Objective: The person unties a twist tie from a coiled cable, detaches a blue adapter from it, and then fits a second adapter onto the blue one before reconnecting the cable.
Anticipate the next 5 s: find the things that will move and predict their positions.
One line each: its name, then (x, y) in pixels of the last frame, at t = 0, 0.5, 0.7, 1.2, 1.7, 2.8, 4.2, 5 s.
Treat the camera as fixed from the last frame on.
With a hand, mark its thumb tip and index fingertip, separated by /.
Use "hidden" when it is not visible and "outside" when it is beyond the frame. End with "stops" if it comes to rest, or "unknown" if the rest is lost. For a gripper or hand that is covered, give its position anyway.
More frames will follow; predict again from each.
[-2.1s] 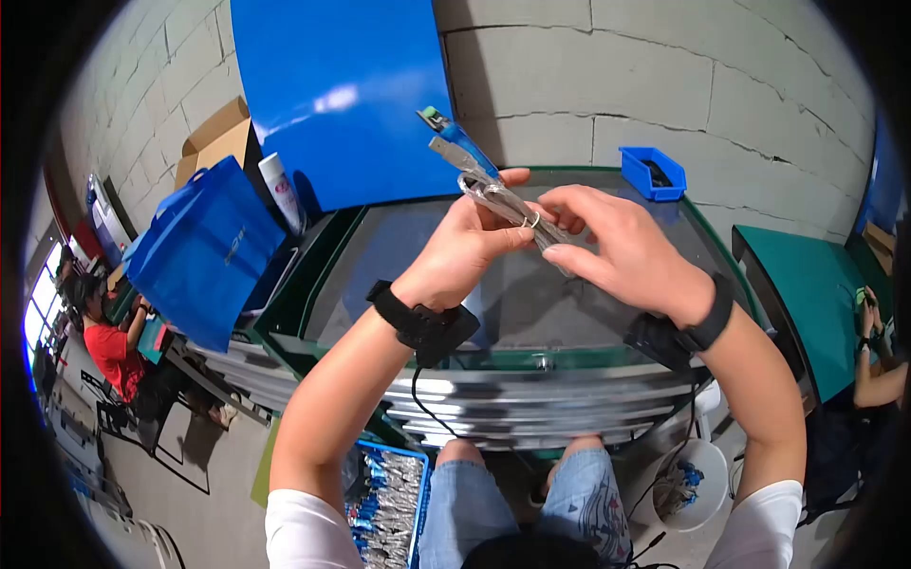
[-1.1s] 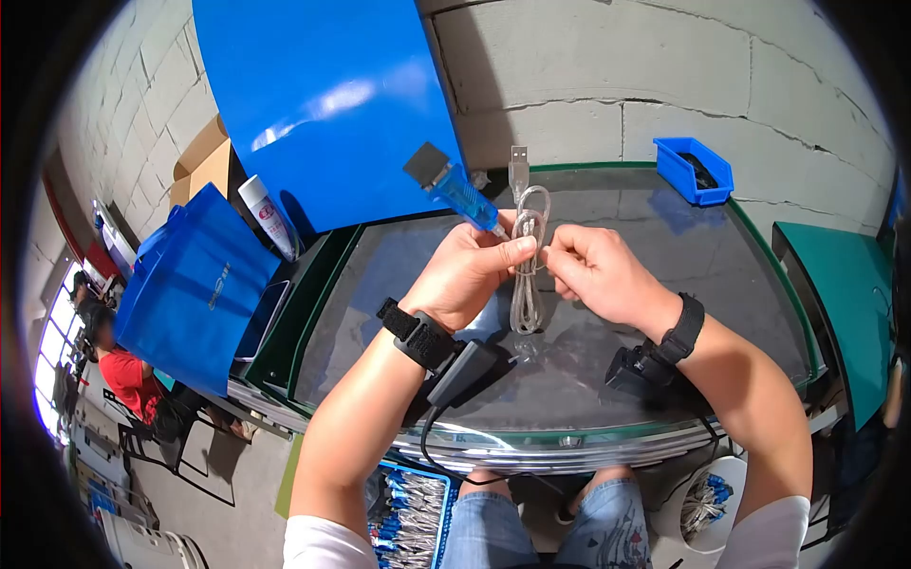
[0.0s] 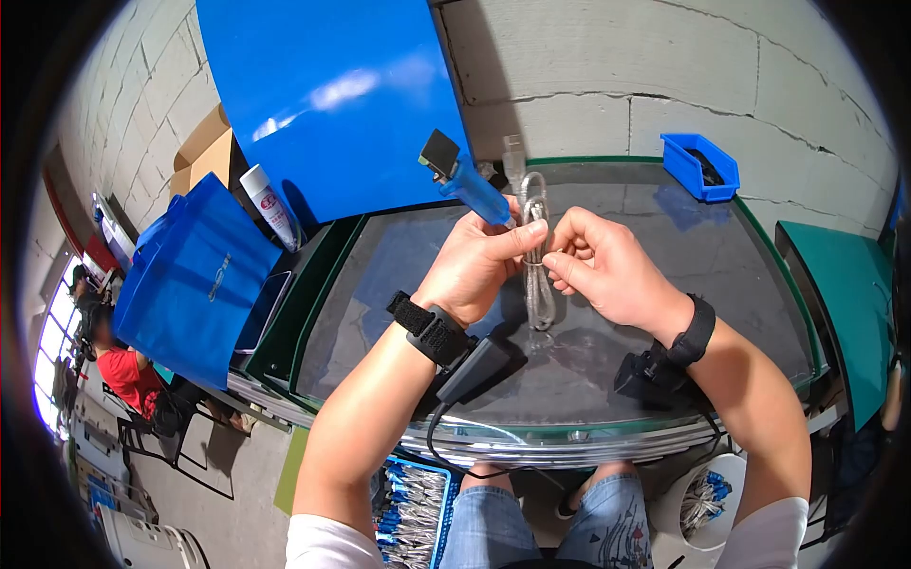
silver USB cable with blue serial plug: (534, 246) (526, 228) (524, 220) (526, 216) (535, 220) (522, 211) (525, 217) (515, 210)
white twist tie: (539, 262) (552, 238) (551, 242) (556, 238) (558, 236) (557, 227) (558, 242) (545, 239)
small black adapter with green terminal block: (438, 152) (394, 204) (402, 212) (399, 216) (408, 214) (398, 227) (415, 222) (417, 220)
left hand: (540, 223)/(528, 211) (528, 212)/(514, 191) (537, 226)/(522, 190) (536, 223)/(517, 190) (536, 230)/(522, 199) (532, 223)/(515, 190) (542, 239)/(528, 206) (535, 232)/(522, 204)
right hand: (550, 259)/(560, 259) (568, 234)/(573, 229) (561, 228)/(565, 242) (569, 243)/(576, 249) (577, 226)/(588, 241) (569, 226)/(571, 236) (579, 244)/(580, 238) (559, 258)/(567, 248)

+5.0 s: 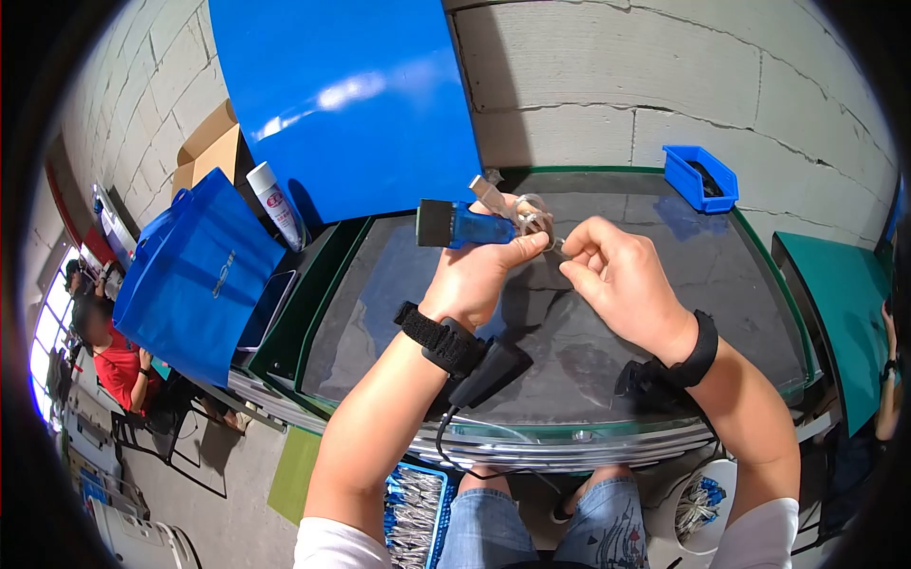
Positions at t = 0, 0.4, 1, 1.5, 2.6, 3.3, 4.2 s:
silver USB cable with blue serial plug: (528, 218) (527, 214) (527, 206) (546, 230) (531, 211) (553, 236) (537, 216)
white twist tie: (557, 246) (561, 231) (562, 220) (583, 252) (566, 229) (577, 254) (577, 227)
small black adapter with green terminal block: (434, 223) (423, 230) (405, 236) (437, 231) (414, 244) (436, 229) (411, 248)
left hand: (547, 239)/(535, 212) (540, 231)/(524, 200) (530, 215)/(512, 185) (559, 245)/(545, 215) (540, 223)/(515, 194) (562, 249)/(548, 222) (547, 230)/(526, 200)
right hand: (570, 264)/(577, 255) (577, 239)/(587, 246) (585, 235)/(590, 242) (592, 234)/(601, 244) (585, 220)/(575, 254) (583, 233)/(590, 243) (584, 247)/(591, 262)

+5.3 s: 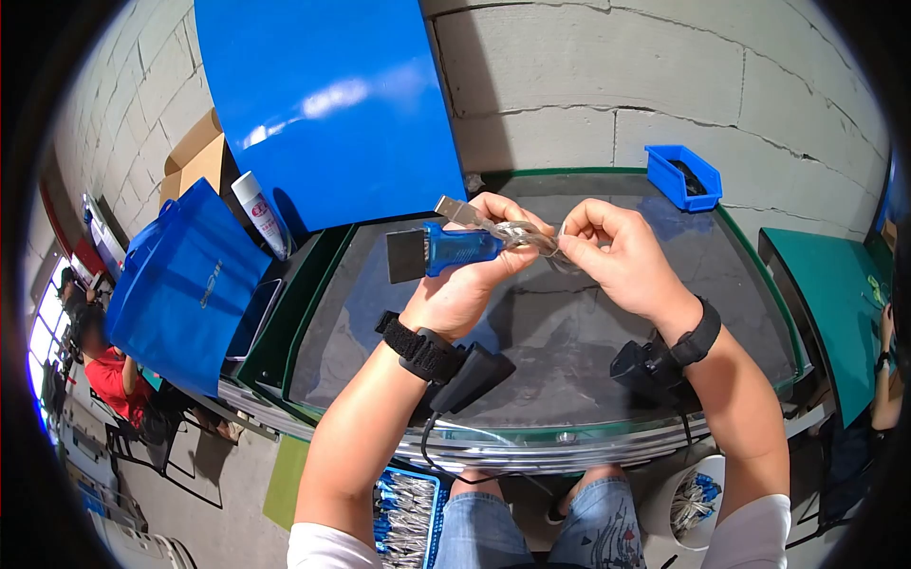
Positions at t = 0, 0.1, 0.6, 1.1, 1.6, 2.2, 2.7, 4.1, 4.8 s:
silver USB cable with blue serial plug: (521, 233) (522, 233) (503, 218) (508, 221) (520, 243) (584, 237) (596, 238) (608, 225) (613, 229)
white twist tie: (557, 243) (557, 245) (529, 258) (525, 293) hidden hidden hidden hidden hidden
small black adapter with green terminal block: (406, 255) (404, 253) (391, 227) (380, 230) (395, 217) (481, 214) (511, 214) (511, 251) (508, 251)
left hand: (537, 245)/(522, 221) (537, 247)/(521, 222) (509, 228)/(499, 207) (495, 219)/(489, 195) (508, 230)/(508, 214) (510, 212)/(509, 199) (495, 195)/(505, 217) (486, 260)/(507, 211) (498, 261)/(507, 220)
right hand: (564, 242)/(568, 242) (565, 242)/(569, 244) (549, 272)/(549, 268) (558, 291)/(562, 285) (611, 238)/(628, 219) (572, 257)/(574, 225) (582, 250)/(583, 249) (600, 247)/(573, 214) (606, 246)/(576, 219)

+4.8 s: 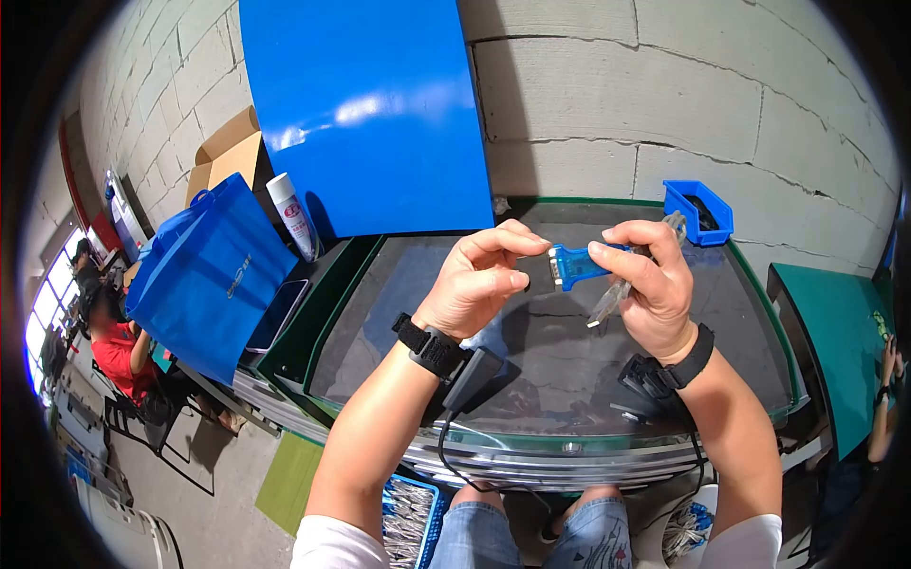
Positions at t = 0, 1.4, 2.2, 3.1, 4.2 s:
silver USB cable with blue serial plug: (626, 260) (602, 276) (601, 294) (616, 255) (600, 295)
small black adapter with green terminal block: (535, 273) (549, 262) (558, 307) (486, 217) (541, 288)
left hand: (525, 281)/(536, 246) (552, 285)/(556, 231) (547, 347)/(576, 291) (475, 214)/(486, 194) (530, 280)/(554, 259)
right hand: (620, 274)/(595, 250) (582, 280)/(579, 277) (575, 310)/(569, 309) (593, 249)/(594, 246) (575, 305)/(556, 285)

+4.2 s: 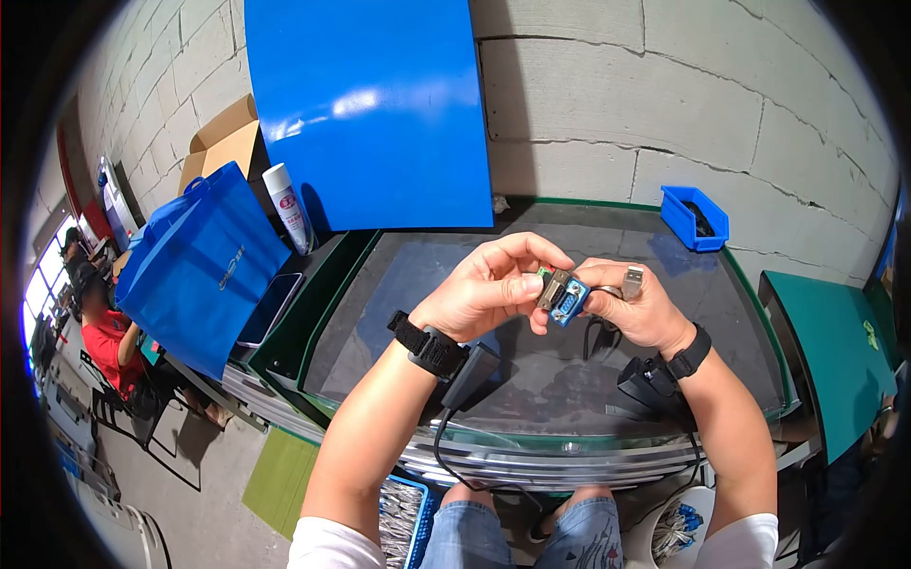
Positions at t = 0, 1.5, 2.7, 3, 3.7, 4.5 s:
silver USB cable with blue serial plug: (606, 296) (600, 276) (608, 288) (599, 288) (591, 292) (594, 300)
small black adapter with green terminal block: (551, 287) (544, 258) (497, 193) (505, 183) (488, 173) (548, 185)
left hand: (542, 279)/(563, 260) (551, 263)/(548, 241) (519, 218)/(535, 194) (525, 226)/(536, 205) (485, 214)/(537, 207) (567, 266)/(576, 255)
right hand: (582, 306)/(563, 286) (582, 274)/(581, 275) (597, 254)/(603, 253) (591, 276)/(583, 254) (578, 290)/(572, 289) (576, 277)/(582, 269)

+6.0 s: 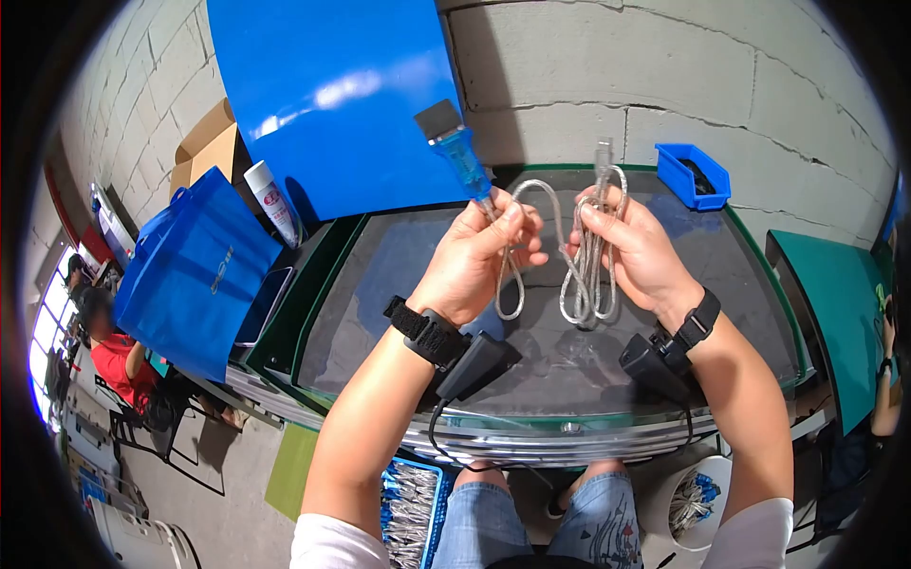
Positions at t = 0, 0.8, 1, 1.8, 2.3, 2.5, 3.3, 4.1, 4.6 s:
silver USB cable with blue serial plug: (572, 256) (561, 251) (559, 253) (546, 262) (539, 264) (542, 267) (496, 245) (512, 249) (515, 246)
small black adapter with green terminal block: (438, 121) (461, 138) (488, 136) (452, 145) (486, 147) (509, 160) (440, 161) (456, 138) (470, 126)
left hand: (522, 209)/(524, 215) (533, 215)/(541, 224) (538, 228)/(551, 233) (498, 190)/(527, 215) (544, 235)/(549, 229) (548, 245)/(558, 234) (487, 187)/(493, 206) (534, 224)/(541, 212) (552, 247)/(553, 229)
right hand: (589, 207)/(575, 204) (575, 239)/(581, 218) (562, 236)/(562, 214) (580, 214)/(582, 205) (552, 254)/(559, 225) (554, 255)/(564, 229) (558, 266)/(548, 258) (546, 268)/(554, 279) (548, 280)/(560, 271)

